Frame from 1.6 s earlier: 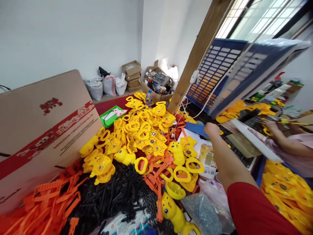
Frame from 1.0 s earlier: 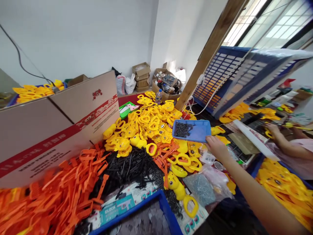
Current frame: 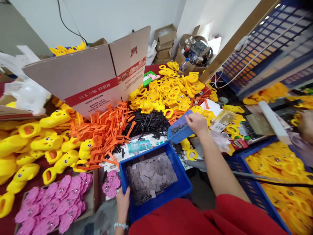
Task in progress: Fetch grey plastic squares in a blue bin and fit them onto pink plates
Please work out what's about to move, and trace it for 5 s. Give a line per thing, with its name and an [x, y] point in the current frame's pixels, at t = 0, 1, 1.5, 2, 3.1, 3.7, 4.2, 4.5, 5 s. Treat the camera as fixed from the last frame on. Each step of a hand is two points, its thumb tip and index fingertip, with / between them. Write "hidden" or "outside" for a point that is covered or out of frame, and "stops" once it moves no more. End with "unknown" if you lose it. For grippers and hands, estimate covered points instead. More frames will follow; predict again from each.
small light blue tray: [180, 129] [185, 141] [146, 172] [145, 144] stops
large dark blue bin: [153, 180] [153, 183] [154, 191] [153, 179] stops
handful of grey plastic squares: hidden hidden hidden hidden [142, 173] [143, 140] hidden hidden hidden
handful of grey plastic squares: hidden hidden hidden hidden hidden hidden hidden [144, 168] [153, 167]
left hand: [128, 186]/[128, 185] [129, 183]/[126, 179] [131, 173]/[130, 167] [133, 143]/[130, 142] [141, 175]/[141, 170] [144, 142]/[142, 136] [139, 175]/[129, 170] [139, 165]/[132, 165] [152, 171]/[151, 164]
right hand: [185, 116]/[187, 122] [195, 135]/[203, 146] [174, 182]/[173, 174] [163, 184]/[161, 175] [146, 175]/[142, 170] [148, 140]/[145, 136] [159, 155]/[157, 154] [146, 165]/[147, 160] [154, 166]/[151, 162]

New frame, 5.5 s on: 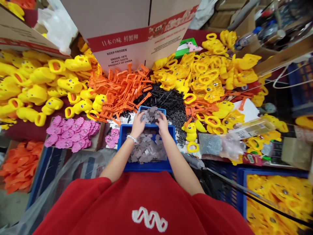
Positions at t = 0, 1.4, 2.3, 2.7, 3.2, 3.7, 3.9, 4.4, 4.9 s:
handful of grey plastic squares: hidden hidden [143, 141] [144, 140] [154, 113] hidden hidden hidden hidden
handful of grey plastic squares: hidden hidden hidden hidden hidden hidden [141, 143] [155, 134] hidden
left hand: [142, 122]/[145, 113] [147, 134]/[149, 128] [141, 144]/[139, 140] [143, 142]/[144, 137] [152, 118]/[154, 111] [137, 138]/[136, 135] [140, 148]/[138, 142] [154, 135]/[156, 128] [119, 142]/[117, 137]
right hand: [158, 117]/[158, 112] [152, 134]/[152, 129] [146, 145]/[147, 141] [147, 141]/[145, 137] [157, 116]/[157, 110] [155, 139]/[156, 135] [144, 147]/[144, 141] [156, 134]/[155, 128] [173, 145]/[171, 142]

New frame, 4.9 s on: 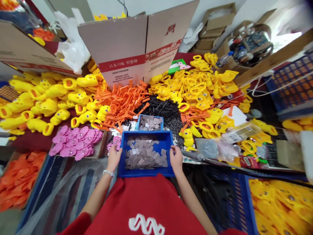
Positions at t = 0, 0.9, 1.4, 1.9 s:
large dark blue bin: [146, 153] [155, 125] [175, 103] [196, 80]
left hand: [122, 147]/[119, 144] [115, 110]/[119, 104] [120, 139]/[121, 139] [136, 137]/[137, 135]
right hand: [172, 149]/[170, 147] [164, 159]/[166, 157] unknown

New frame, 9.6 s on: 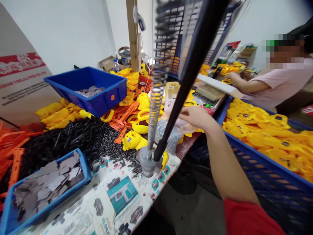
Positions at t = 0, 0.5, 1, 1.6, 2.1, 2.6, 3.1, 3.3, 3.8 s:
clear bag of screws: [170, 134] [165, 136] [155, 150] [151, 156] [149, 161] [147, 163] [148, 168] [149, 170] [147, 171]
right hand: [178, 114]/[179, 116] [166, 119]/[168, 122] [141, 173]/[137, 171] [158, 167]/[159, 153] [167, 167]/[163, 157] stops

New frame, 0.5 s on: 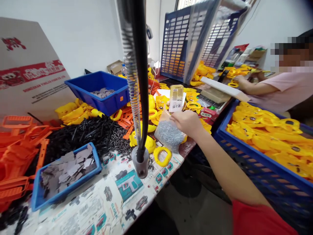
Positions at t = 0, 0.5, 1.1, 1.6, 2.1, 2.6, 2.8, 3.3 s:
clear bag of screws: [169, 133] [160, 144] [156, 150] [154, 154] [152, 155] [154, 159] [154, 161] [152, 162]
right hand: [170, 117]/[172, 121] [146, 164]/[143, 162] [162, 161]/[163, 149] [170, 162]/[167, 153] stops

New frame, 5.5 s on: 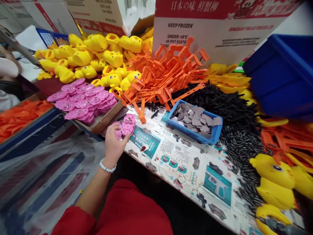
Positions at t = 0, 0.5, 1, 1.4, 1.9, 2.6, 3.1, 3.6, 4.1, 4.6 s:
pink plastic plate: [128, 125] [128, 125] [148, 141] [175, 156] stops
single grey plastic square: hidden hidden hidden [199, 120] [176, 173] [177, 178] [170, 180] [172, 179] stops
left hand: [130, 132]/[123, 129] [132, 132]/[123, 124] [148, 153]/[142, 144] [176, 169]/[173, 155] [176, 172]/[178, 169] [173, 179]/[177, 170] [169, 182]/[168, 182] [168, 176]/[169, 182] [168, 178]/[169, 186] [170, 177]/[169, 185]

